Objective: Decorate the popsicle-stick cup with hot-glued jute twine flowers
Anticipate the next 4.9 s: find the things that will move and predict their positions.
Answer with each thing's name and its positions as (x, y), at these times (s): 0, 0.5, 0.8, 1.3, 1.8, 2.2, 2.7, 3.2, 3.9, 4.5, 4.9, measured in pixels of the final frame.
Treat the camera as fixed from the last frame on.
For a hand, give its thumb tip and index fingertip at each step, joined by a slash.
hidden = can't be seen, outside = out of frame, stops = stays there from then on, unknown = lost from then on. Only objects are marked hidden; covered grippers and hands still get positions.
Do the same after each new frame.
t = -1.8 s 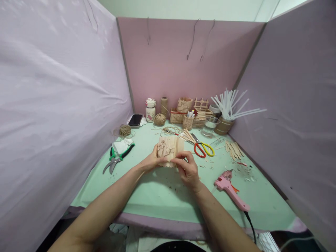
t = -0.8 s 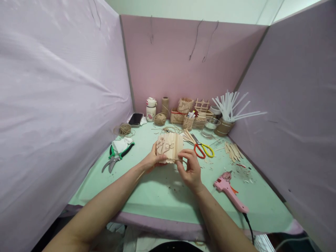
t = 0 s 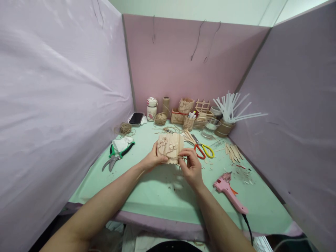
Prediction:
popsicle-stick cup with twine flowers: (170, 147) (161, 141) (155, 137) (151, 139) (151, 143) (151, 143) (151, 143) (151, 143) (147, 133) (166, 131) (166, 133)
length of jute twine: (174, 157) (172, 157) (169, 155) (169, 159) (164, 160) (162, 163) (164, 156) (152, 157) (176, 136) (167, 144) (171, 144)
left hand: (169, 158)/(163, 140) (169, 153)/(149, 131) (164, 149)/(144, 128) (159, 151)/(142, 130) (154, 165)/(152, 154) (165, 163)/(161, 162) (147, 159)/(147, 159) (150, 156)/(146, 138) (148, 139)/(144, 134) (167, 140)/(162, 135) (168, 144)/(161, 138)
right hand: (180, 157)/(180, 156) (175, 156)/(176, 156) (173, 157)/(173, 155) (174, 160)/(174, 154) (169, 163)/(170, 158) (163, 168)/(165, 162) (179, 156)/(180, 151) (157, 161)/(155, 162) (208, 136)/(210, 136) (170, 141)/(170, 142) (172, 143)/(170, 143)

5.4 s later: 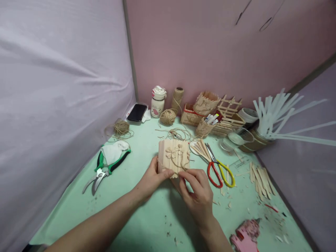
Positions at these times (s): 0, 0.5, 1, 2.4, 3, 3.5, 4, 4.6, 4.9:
popsicle-stick cup with twine flowers: (174, 157) (175, 156) (176, 156) (170, 162) (176, 167) (178, 168) (177, 169) (176, 169) (173, 169)
length of jute twine: (180, 170) (178, 168) (176, 172) (173, 166) (177, 171) (177, 171) (175, 171) (174, 169) (178, 171)
left hand: (174, 171)/(167, 156) (171, 168)/(166, 153) (168, 170)/(164, 153) (172, 168)/(161, 150) (175, 173)/(166, 154) (176, 172)/(168, 155) (174, 170)/(169, 157) (172, 167)/(168, 155) (170, 169)/(164, 151)
right hand: (183, 176)/(179, 173) (185, 176)/(180, 172) (185, 174)/(183, 175) (175, 185)/(170, 175) (180, 181)/(173, 176) (180, 180)/(172, 173) (178, 182)/(171, 172) (181, 184)/(172, 173) (183, 182)/(178, 176)

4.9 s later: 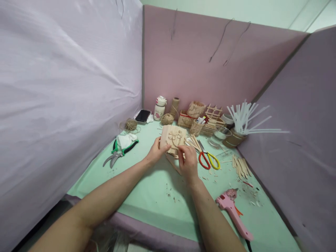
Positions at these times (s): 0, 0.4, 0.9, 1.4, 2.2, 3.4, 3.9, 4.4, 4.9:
length of jute twine: (176, 146) (176, 147) (173, 151) (176, 149) (176, 147) (177, 148) (178, 151) (178, 154) (177, 155)
left hand: (171, 145)/(165, 138) (171, 146)/(164, 136) (174, 152)/(164, 136) (174, 149)/(166, 139) (173, 146)/(167, 140) (172, 145)/(164, 136) (173, 144)/(173, 141) unknown
right hand: (180, 151)/(176, 147) (180, 152)/(176, 148) (175, 154)/(174, 149) (177, 153)/(176, 147) (178, 150)/(179, 146) (182, 149)/(182, 150) (181, 150)/(189, 139) stops

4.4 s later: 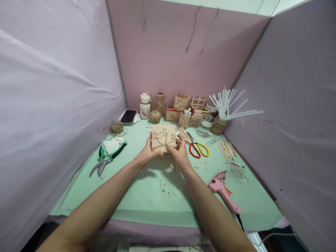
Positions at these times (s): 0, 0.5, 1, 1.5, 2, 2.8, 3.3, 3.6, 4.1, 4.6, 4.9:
popsicle-stick cup with twine flowers: (164, 139) (162, 139) (156, 134) (155, 133) (150, 130) (167, 143) (167, 145) (168, 145) (165, 141) stops
length of jute twine: (167, 150) (166, 151) (171, 150) (170, 150) (165, 149) (172, 157) (171, 160) (173, 159) (176, 155) (169, 154) (169, 154)
pink hot glue gun: (221, 188) (221, 188) (221, 188) (221, 188) (221, 188) (196, 154) (190, 151) (192, 151) (200, 159) (188, 166) (188, 166)
right hand: (167, 146)/(177, 134) (166, 147)/(176, 134) (181, 145)/(190, 135) (231, 156)/(235, 151) (219, 193)/(231, 195) (194, 159)/(184, 150) (185, 156)/(179, 149) (187, 155)/(180, 151) (199, 164)/(187, 165) (188, 169)/(181, 175) (188, 169)/(180, 176)

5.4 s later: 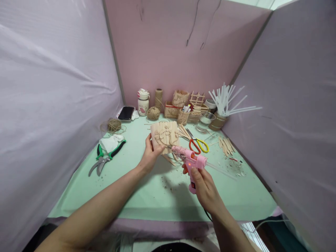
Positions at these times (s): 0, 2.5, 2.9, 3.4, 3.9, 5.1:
popsicle-stick cup with twine flowers: (165, 136) (164, 137) (165, 137) (167, 139) (168, 139) (175, 137)
length of jute twine: (171, 151) (176, 151) (174, 150) (175, 149) (178, 150) (178, 154)
pink hot glue gun: (191, 162) (222, 172) stops
left hand: (164, 144)/(154, 132) (164, 145)/(153, 132) (165, 146)/(153, 133) (167, 148)/(155, 134) (167, 147)/(157, 134) (168, 149)/(163, 135)
right hand: (192, 166)/(184, 174) (178, 150)/(181, 147) (174, 148)/(178, 146) (176, 147)/(180, 145) (178, 149)/(183, 145) (182, 147)/(182, 137)

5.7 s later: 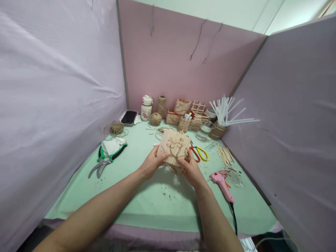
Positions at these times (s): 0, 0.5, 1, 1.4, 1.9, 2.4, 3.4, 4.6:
popsicle-stick cup with twine flowers: (174, 148) (166, 139) (166, 140) stops
pink hot glue gun: (221, 182) (220, 180) (223, 181) (237, 176) (211, 174) (192, 168) (188, 169) (191, 174)
left hand: (170, 152)/(169, 146) (165, 148)/(156, 137) (166, 149)/(157, 138) (167, 150)/(160, 140) (167, 148)/(163, 143) (172, 156)/(160, 139) (173, 157)/(160, 140) (170, 154)/(157, 139)
right hand: (178, 158)/(181, 145) (216, 181)/(224, 180) (220, 180)/(227, 189) (232, 178)/(221, 173) (210, 180)/(197, 176) (192, 175)/(184, 169) (188, 176)/(182, 166) (193, 183)/(189, 180)

